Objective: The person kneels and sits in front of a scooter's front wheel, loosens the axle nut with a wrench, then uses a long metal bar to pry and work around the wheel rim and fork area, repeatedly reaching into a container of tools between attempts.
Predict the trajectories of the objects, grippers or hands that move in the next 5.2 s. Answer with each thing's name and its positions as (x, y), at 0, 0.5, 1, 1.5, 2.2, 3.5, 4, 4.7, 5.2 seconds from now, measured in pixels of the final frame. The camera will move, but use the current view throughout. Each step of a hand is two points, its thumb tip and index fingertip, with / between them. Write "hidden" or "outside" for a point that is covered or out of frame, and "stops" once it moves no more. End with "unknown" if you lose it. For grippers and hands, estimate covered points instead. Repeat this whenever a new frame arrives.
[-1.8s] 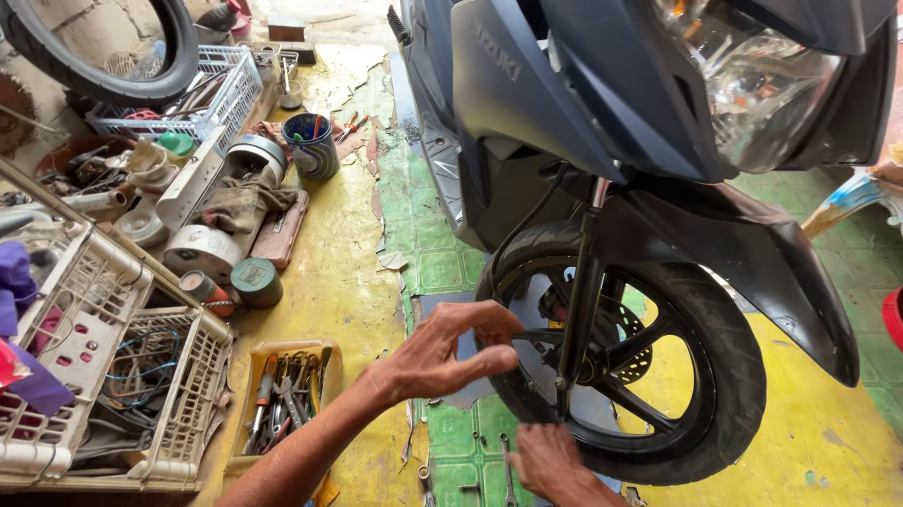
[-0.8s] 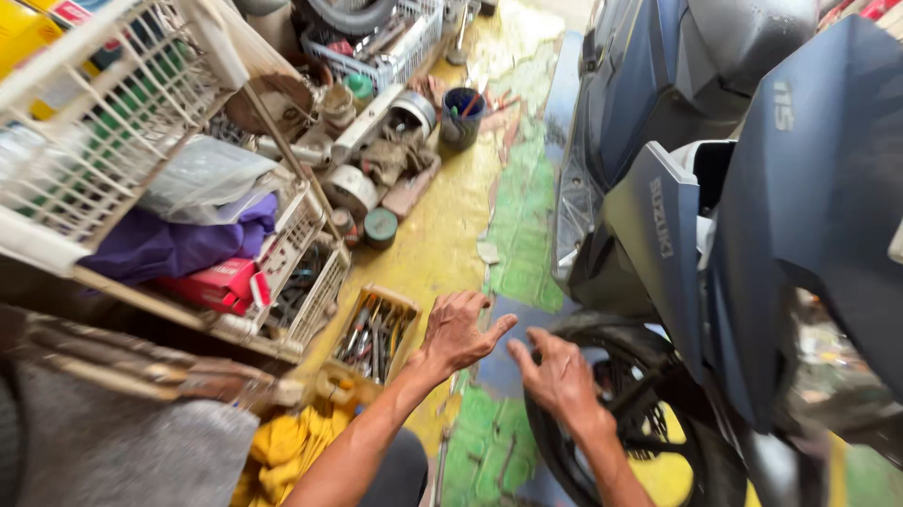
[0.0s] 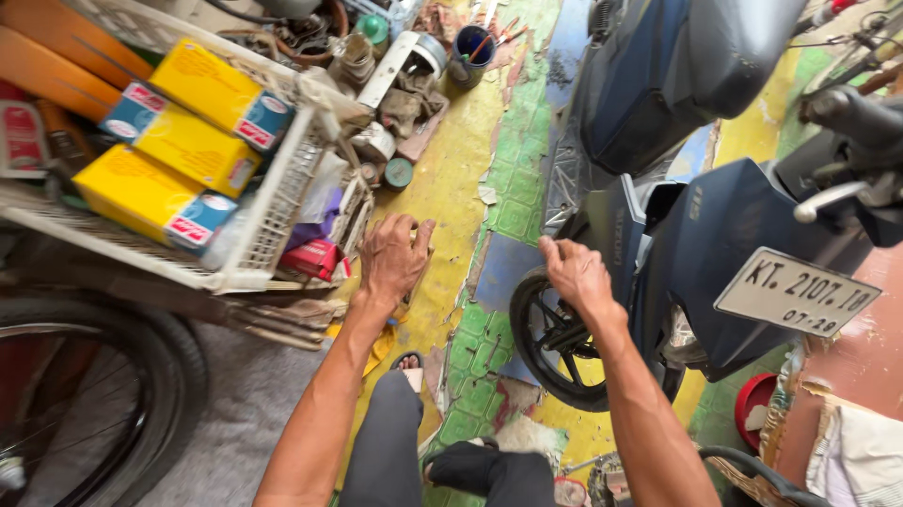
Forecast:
left hand: (432, 225)/(416, 233) (405, 208)/(399, 217) (423, 136)/(413, 137) (429, 94)/(418, 102) (478, 31)/(465, 38) (472, 42)/(463, 41) (467, 46)/(457, 38) (456, 68)/(455, 56) (456, 67)/(454, 56)
right hand: (544, 239)/(551, 246) (511, 187)/(525, 206) (478, 115)/(488, 140) (524, 68)/(533, 80) (633, 27)/(673, 3) (513, 13)/(518, 4) (489, 30)/(486, 15) (494, 38)/(486, 31) (483, 24)/(477, 16)

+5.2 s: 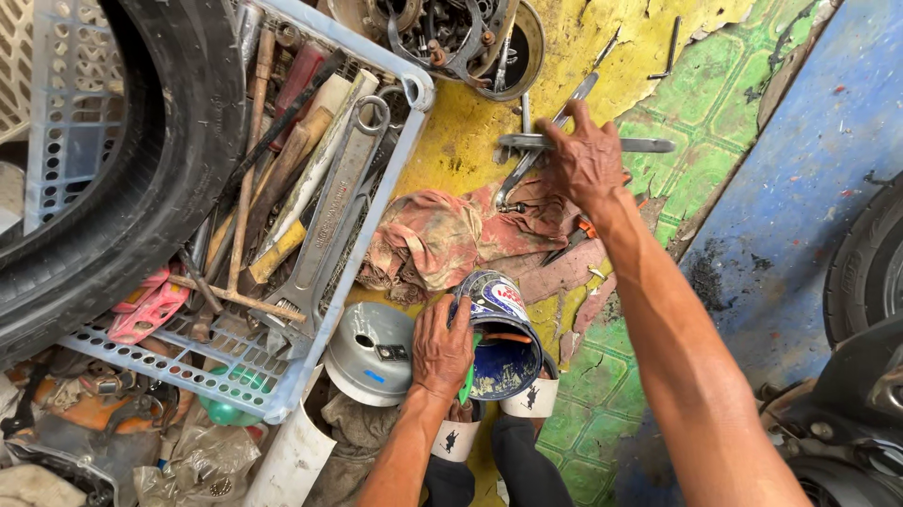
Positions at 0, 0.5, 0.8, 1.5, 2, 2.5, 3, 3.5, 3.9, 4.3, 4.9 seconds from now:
dark blue paint can: (495, 338) (498, 336) (496, 340) (496, 341) (496, 344) (492, 352) stops
pair of metal tire levers: (571, 141) (585, 180) (624, 193) (517, 202) (586, 202) (583, 236) (554, 161) (529, 151) (573, 161) (562, 187) (621, 265)
small silver wrench: (526, 115) (526, 115) (526, 115) (526, 115) (526, 115) (526, 115) (526, 115) (554, 154) (538, 170) (527, 165) (596, 240)
left hand: (466, 323)/(465, 294) (469, 317)/(465, 304) (471, 319)/(464, 307) (470, 321)/(462, 314) (471, 317)/(463, 305) (452, 334)/(451, 303) (456, 347)/(449, 310) (452, 347)/(448, 314) stops
right hand: (553, 153)/(540, 128) (579, 190)/(577, 164) (597, 192)/(601, 183) (522, 208)/(524, 191) (568, 210)/(579, 225) (549, 223)/(572, 223) (529, 153)/(536, 171) (518, 154)/(534, 163) (572, 167)/(567, 161) (548, 182)/(552, 167) (614, 256)/(611, 219)

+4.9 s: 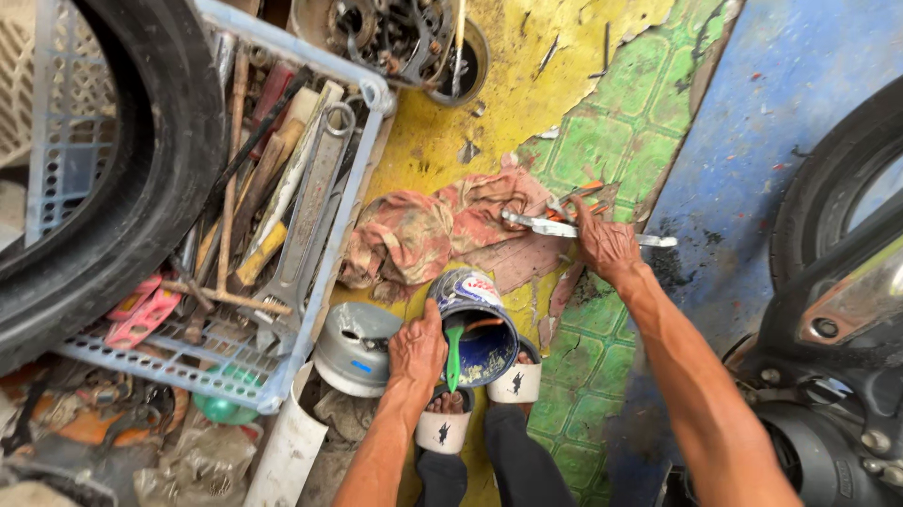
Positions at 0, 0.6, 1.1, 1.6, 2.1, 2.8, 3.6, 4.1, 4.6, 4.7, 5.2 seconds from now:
dark blue paint can: (474, 330) (474, 332) (488, 317) (425, 427) outside outside outside outside outside outside outside
green-handled brush: (453, 355) (454, 357) (477, 363) (429, 475) outside outside outside outside outside outside outside
pair of metal tire levers: (586, 232) (552, 256) (557, 420) outside outside outside outside outside outside outside outside
orange-handled pliers: (584, 201) (568, 235) (520, 436) hidden hidden hidden hidden hidden hidden hidden outside
left hand: (435, 322)/(428, 297) (442, 322)/(433, 285) (423, 328)/(408, 299) (346, 456)/(331, 444) outside outside outside outside outside outside outside
right hand: (579, 225)/(573, 192) (568, 264)/(574, 257) (517, 415)/(523, 439) outside outside outside outside outside outside outside outside

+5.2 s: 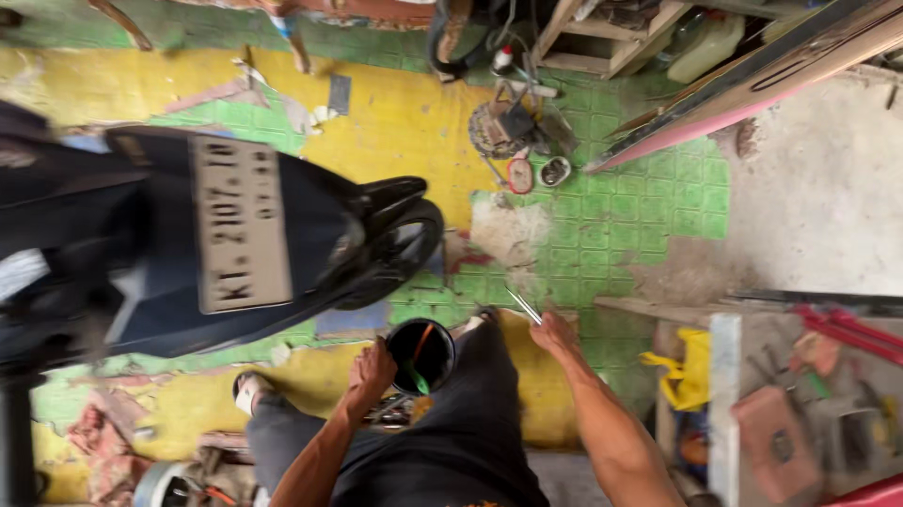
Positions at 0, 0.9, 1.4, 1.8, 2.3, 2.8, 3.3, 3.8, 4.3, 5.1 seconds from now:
dark blue paint can: (420, 355) (517, 253) (545, 228) (547, 224) (513, 222) (500, 220) stops
green-handled brush: (416, 377) (523, 270) (553, 237) (533, 223) (495, 221) (486, 224) hidden hidden hidden (484, 219)
pair of metal tire levers: (526, 308) (551, 218) (567, 195) (570, 196) (529, 198) (521, 194) (502, 203) (561, 167) stops
left hand: (395, 343)/(384, 328) (492, 248)/(480, 250) (525, 265)/(501, 268) (599, 377)/(590, 373) (554, 347)/(549, 342) (486, 230)/(482, 228) (489, 200)/(498, 198) (481, 205)/(483, 204) stops
right hand: (523, 313)/(534, 316) (537, 233)/(552, 232) (566, 209)/(578, 207) (574, 210)/(581, 209) (528, 210)/(536, 208) (515, 203)/(518, 202) (508, 213)/(499, 213) (555, 175)/(559, 173) (554, 180)/(554, 169) (558, 176)/(559, 177)

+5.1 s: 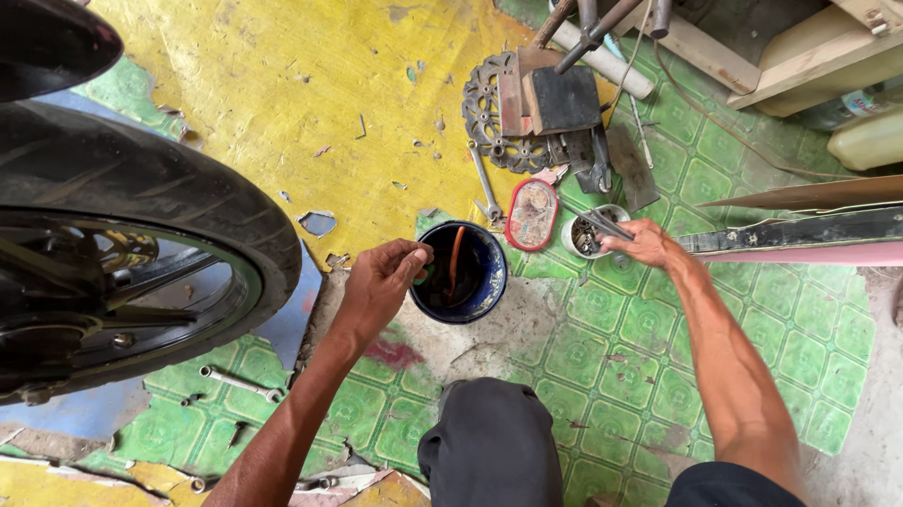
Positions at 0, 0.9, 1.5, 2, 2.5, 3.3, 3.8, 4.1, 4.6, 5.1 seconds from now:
green-handled brush: (420, 276) (420, 276) (420, 276) (442, 263) (425, 267) (461, 239) (447, 253) (440, 272) (160, 234) (282, 267)
pair of metal tire levers: (607, 224) (465, 260) (360, 373) (353, 377) stops
black scooter front wheel: (106, 261) (106, 261) (106, 261) outside (2, 257) outside outside outside outside outside
left hand: (422, 255)/(429, 253) (388, 319)/(380, 315) (281, 311)/(267, 310) (235, 263)/(181, 233) (241, 242)/(231, 213) (287, 253)/(236, 236) (211, 195)/(186, 185) (65, 159)/(81, 161) (50, 145)/(67, 142) outside/(14, 190)
right hand: (601, 242)/(599, 243) (462, 281)/(456, 273) (373, 370)/(363, 347) (449, 271)/(446, 262) (403, 270)/(403, 255) (439, 249)/(441, 246) (453, 262)/(454, 256) (439, 274)/(441, 264) (163, 235)/(134, 214) (276, 265)/(272, 253)

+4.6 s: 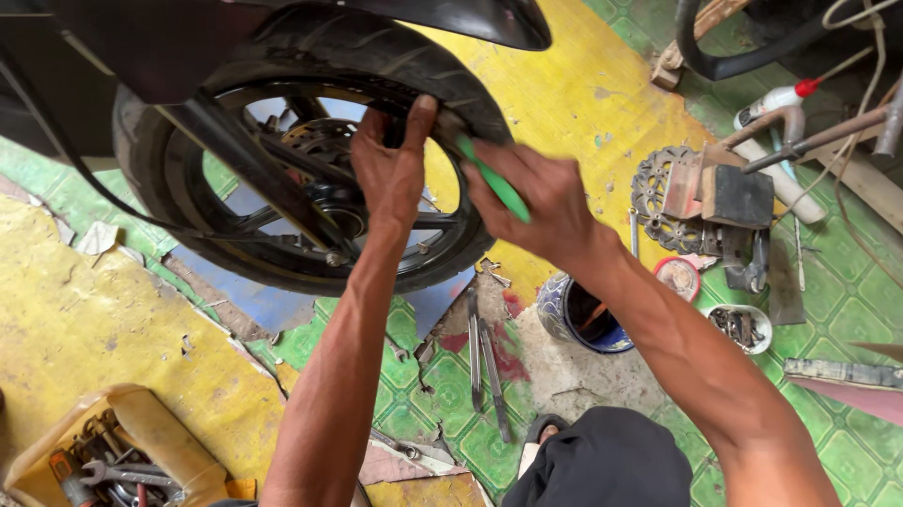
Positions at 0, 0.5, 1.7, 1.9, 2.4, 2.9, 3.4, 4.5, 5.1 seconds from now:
green-handled brush: (487, 172) (508, 235) (539, 212) (513, 245) (494, 281) (583, 309) (610, 276) (483, 283) (605, 294)
left hand: (428, 102)/(417, 106) (374, 86)/(367, 126) (484, 140)/(468, 161) (482, 138)/(467, 162) (339, 82)/(344, 65) (372, 127)/(326, 115) (490, 168)/(468, 175) (303, 97)/(298, 75) (496, 181)/(436, 145)
right hand: (480, 175)/(482, 153) (500, 233)/(503, 223) (530, 218)/(533, 201) (493, 238)/(493, 225) (496, 279)/(494, 265) (585, 311)/(585, 307) (593, 279)/(596, 264) (476, 283)/(477, 265) (598, 296)/(602, 290)

